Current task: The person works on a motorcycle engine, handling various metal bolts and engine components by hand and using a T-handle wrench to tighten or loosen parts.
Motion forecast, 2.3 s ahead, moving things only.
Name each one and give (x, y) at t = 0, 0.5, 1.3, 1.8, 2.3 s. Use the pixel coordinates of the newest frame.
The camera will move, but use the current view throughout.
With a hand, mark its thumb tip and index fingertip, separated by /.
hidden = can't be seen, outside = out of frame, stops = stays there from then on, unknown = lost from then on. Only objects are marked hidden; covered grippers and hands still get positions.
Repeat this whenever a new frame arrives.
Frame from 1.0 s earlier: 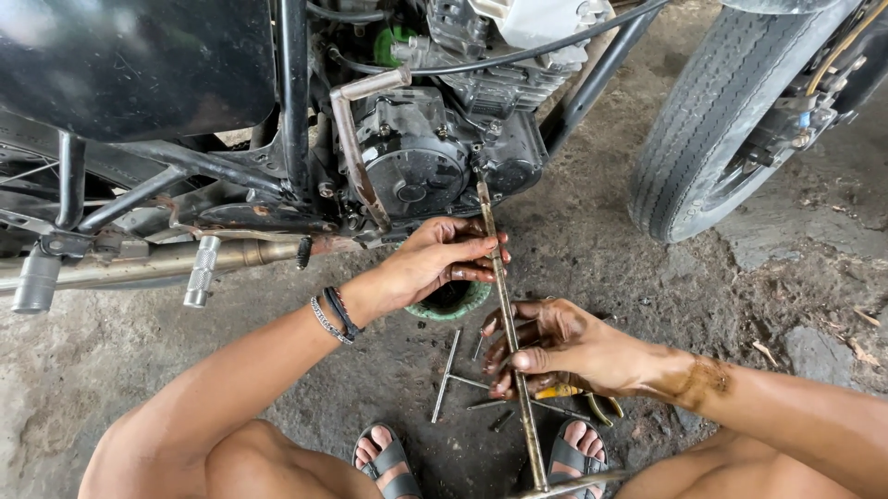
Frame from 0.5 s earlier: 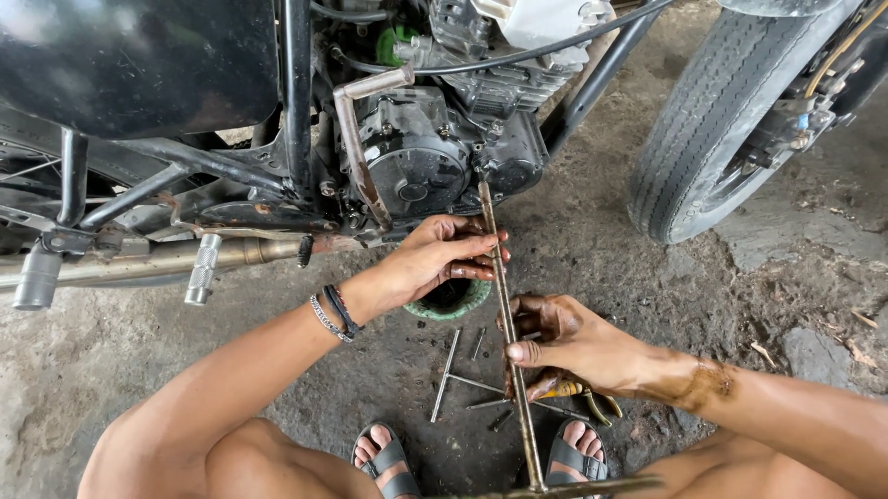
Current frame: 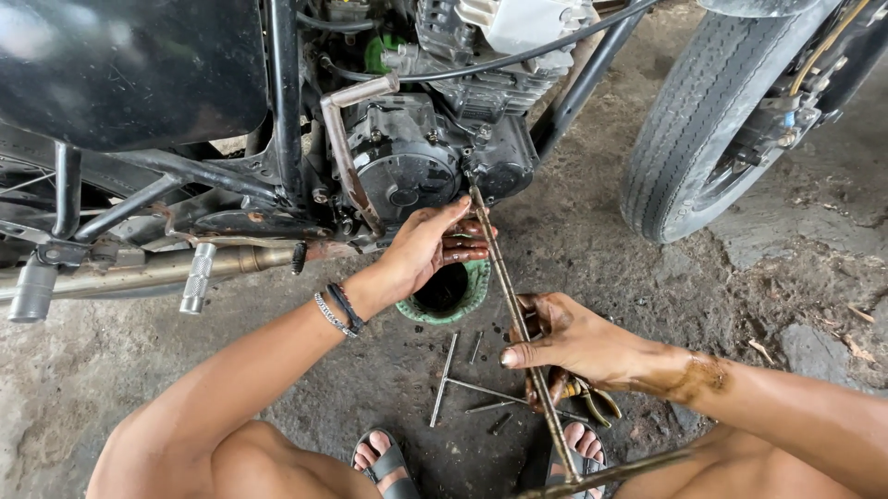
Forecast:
long metal T-handle wrench: (527, 349) (512, 349) stops
left hand: (469, 200)/(486, 215) (467, 182)/(483, 193) (469, 184)/(491, 200) stops
right hand: (507, 355)/(516, 316) (511, 353)/(495, 354) (508, 366)/(491, 342) (518, 344)/(497, 322) (504, 348)/(486, 330)

